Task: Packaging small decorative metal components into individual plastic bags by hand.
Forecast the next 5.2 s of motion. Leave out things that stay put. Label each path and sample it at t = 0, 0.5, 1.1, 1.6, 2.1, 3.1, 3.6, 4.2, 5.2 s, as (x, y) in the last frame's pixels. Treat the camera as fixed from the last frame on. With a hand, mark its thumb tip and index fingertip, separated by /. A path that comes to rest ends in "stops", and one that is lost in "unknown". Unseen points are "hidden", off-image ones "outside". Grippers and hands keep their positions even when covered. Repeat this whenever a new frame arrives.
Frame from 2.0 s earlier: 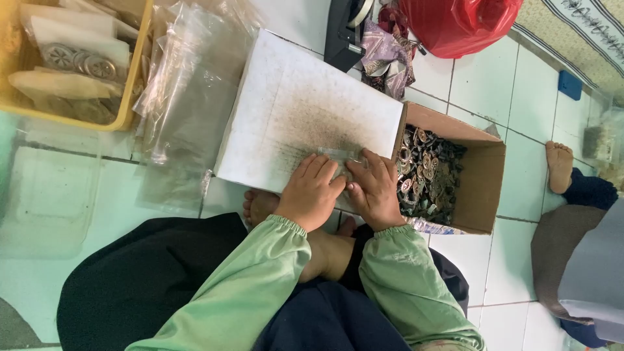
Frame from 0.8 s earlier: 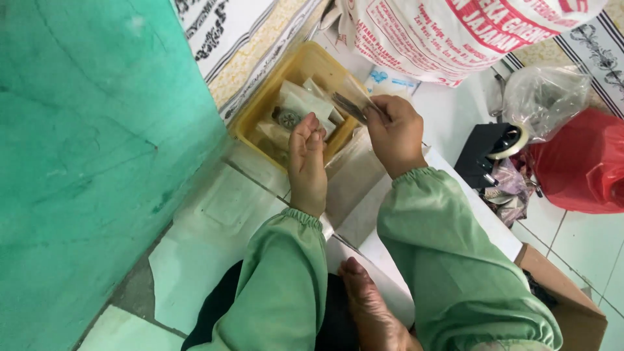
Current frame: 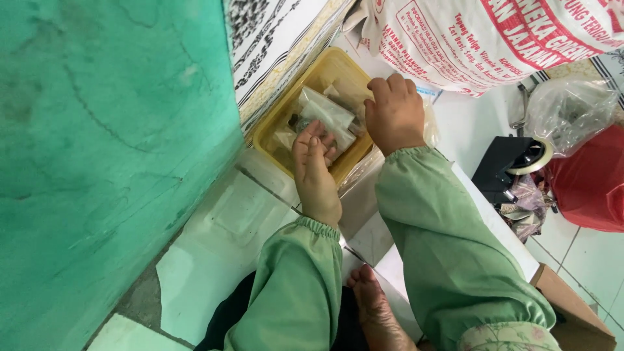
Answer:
left hand: (314, 138)/(318, 122) (401, 177)/(399, 159) outside outside outside outside outside outside (445, 349)/(451, 339)
right hand: (370, 102)/(373, 87) (372, 158)/(374, 143) outside outside outside outside outside outside outside

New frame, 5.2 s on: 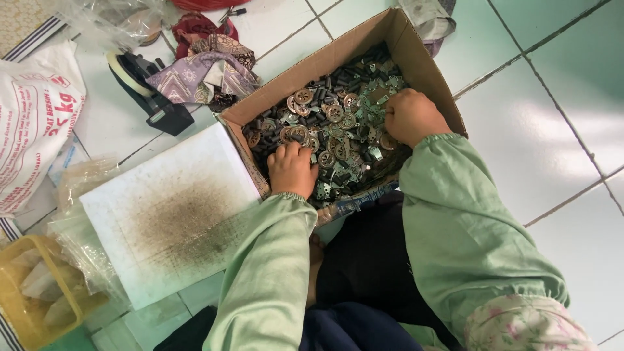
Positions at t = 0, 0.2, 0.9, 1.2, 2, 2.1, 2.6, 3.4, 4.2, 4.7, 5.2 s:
left hand: (316, 165)/(307, 155) (315, 161)/(308, 154) (313, 166)/(304, 161) (305, 163)/(303, 148) (307, 164)/(302, 157) (306, 162)/(301, 157) (284, 180)/(282, 177) (201, 221)/(200, 212) (161, 279)/(137, 279) (288, 207)/(288, 196) (342, 171)/(343, 162)
right hand: (393, 115)/(394, 116) (369, 137)/(366, 130) (335, 140)/(332, 133) (336, 141)/(334, 135) (334, 145)/(334, 139) (332, 145)/(333, 140) (307, 153)/(306, 143) (225, 204)/(219, 198) (225, 208)/(224, 201) (373, 138)/(370, 123) (386, 108)/(387, 96)

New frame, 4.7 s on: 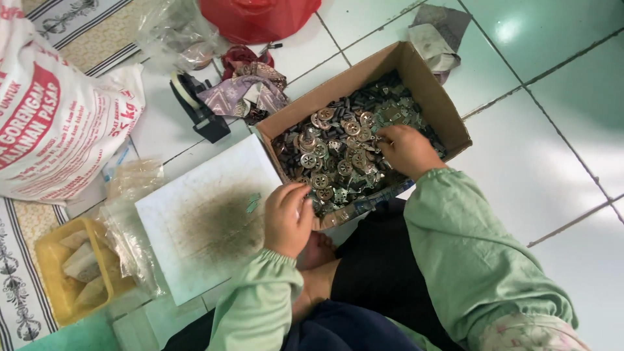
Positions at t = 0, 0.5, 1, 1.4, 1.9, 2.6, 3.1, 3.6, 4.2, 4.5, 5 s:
small greenish metal tags: hidden hidden hidden (343, 158) hidden hidden (248, 218) (247, 210) (245, 222) stops
left hand: (310, 198)/(310, 188) (353, 176)/(355, 168) (349, 173)/(348, 168) (344, 163)/(343, 153) (340, 166)/(341, 163) (323, 183)/(326, 181) (250, 222)/(247, 218) (249, 214)/(247, 212) (346, 166)/(346, 165) (349, 176)/(349, 173) (348, 173)/(345, 173)
right hand: (382, 147)/(379, 134) (393, 123)/(393, 114) (385, 122)/(386, 119) (354, 162)/(350, 163) (395, 129)/(401, 123) (373, 131)/(365, 124) (265, 207)/(256, 205) (263, 207)/(254, 203) (395, 127)/(390, 120) (380, 123)/(379, 115) (381, 114)/(382, 111)

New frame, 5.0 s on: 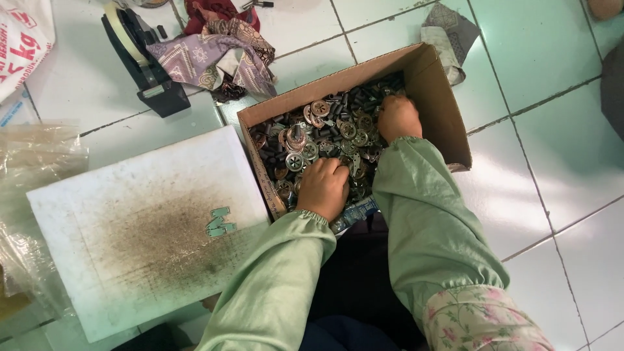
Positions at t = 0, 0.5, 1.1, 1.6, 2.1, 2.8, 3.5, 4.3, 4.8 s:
small greenish metal tags: hidden hidden hidden hidden hidden (341, 178) (212, 232) (222, 242) (222, 242)
left hand: (345, 178)/(342, 177) (342, 170)/(338, 149) (337, 171)/(338, 170) (339, 173)/(338, 170) (340, 174)/(339, 172) (334, 192)/(333, 191) (215, 227)/(214, 222) (335, 213)/(336, 206) (347, 192)/(346, 187)
right hand: (385, 113)/(386, 110) (360, 171)/(358, 163) (376, 137)/(376, 126) (407, 121)/(407, 113) (407, 120)/(402, 111) (360, 170)/(352, 162) (227, 231)/(221, 229) (408, 140)/(408, 129) (377, 142)/(382, 134)

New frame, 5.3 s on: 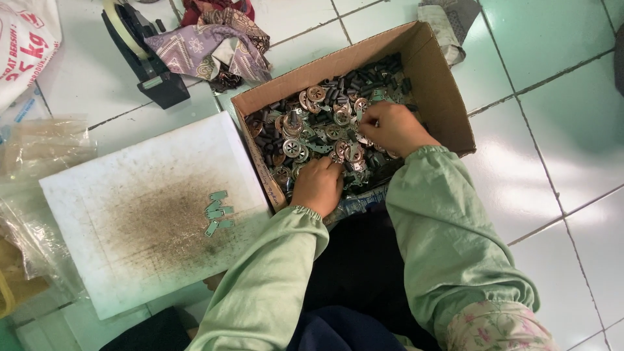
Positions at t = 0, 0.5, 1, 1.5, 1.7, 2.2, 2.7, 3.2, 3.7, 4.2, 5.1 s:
small greenish metal tags: hidden hidden hidden hidden hidden (345, 163) (335, 172) (237, 221) (209, 220) (206, 215) (210, 204)
left hand: (340, 178)/(338, 173) (339, 176)/(336, 174) (337, 176)/(336, 174) (336, 176)/(334, 175) (335, 174)/(336, 172) (339, 171)/(339, 157) (328, 177)/(332, 171) (231, 221)/(230, 220) (198, 217)/(197, 215) (198, 216)/(198, 213) (207, 214)/(206, 211)
right hand: (365, 129)/(363, 127) (372, 115)/(379, 103) (371, 122)/(378, 110) (377, 119)/(379, 113) (379, 122)/(383, 114) (359, 164)/(357, 161) (346, 169)/(343, 165) (261, 214)/(253, 210) (220, 206)/(208, 205) (220, 206)/(210, 207) (393, 124)/(389, 116)

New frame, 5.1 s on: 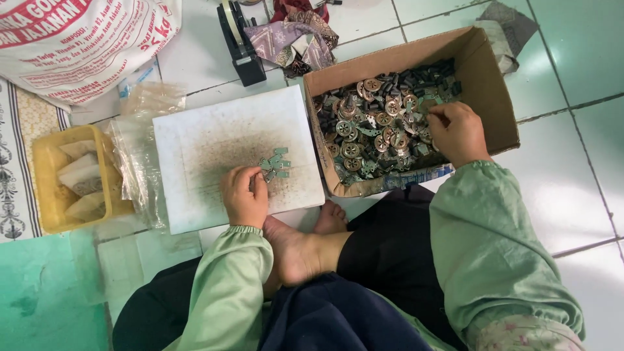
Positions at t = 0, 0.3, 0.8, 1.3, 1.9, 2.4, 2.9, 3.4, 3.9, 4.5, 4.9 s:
small greenish metal tag: hidden hidden hidden hidden hidden hidden (382, 149) hidden hidden hidden (265, 214)
left hand: (263, 175)/(263, 172) (428, 215)/(427, 210) (335, 196)/(339, 203) (423, 203)/(422, 199) (368, 165)/(367, 165) (373, 164)/(371, 162) (375, 157)/(370, 160) (371, 161)/(365, 164) (369, 161)/(363, 166) (327, 207)/(321, 210) (265, 221)/(260, 226)
right hand: (433, 117)/(430, 110) (428, 120)/(426, 113) (437, 102)/(443, 103) (448, 115)/(444, 108) (438, 140)/(442, 138) (421, 143)/(417, 139) (395, 153)/(392, 147) (423, 158)/(427, 156) (422, 159)/(432, 161) (413, 156)/(413, 151) (396, 165)/(392, 158)

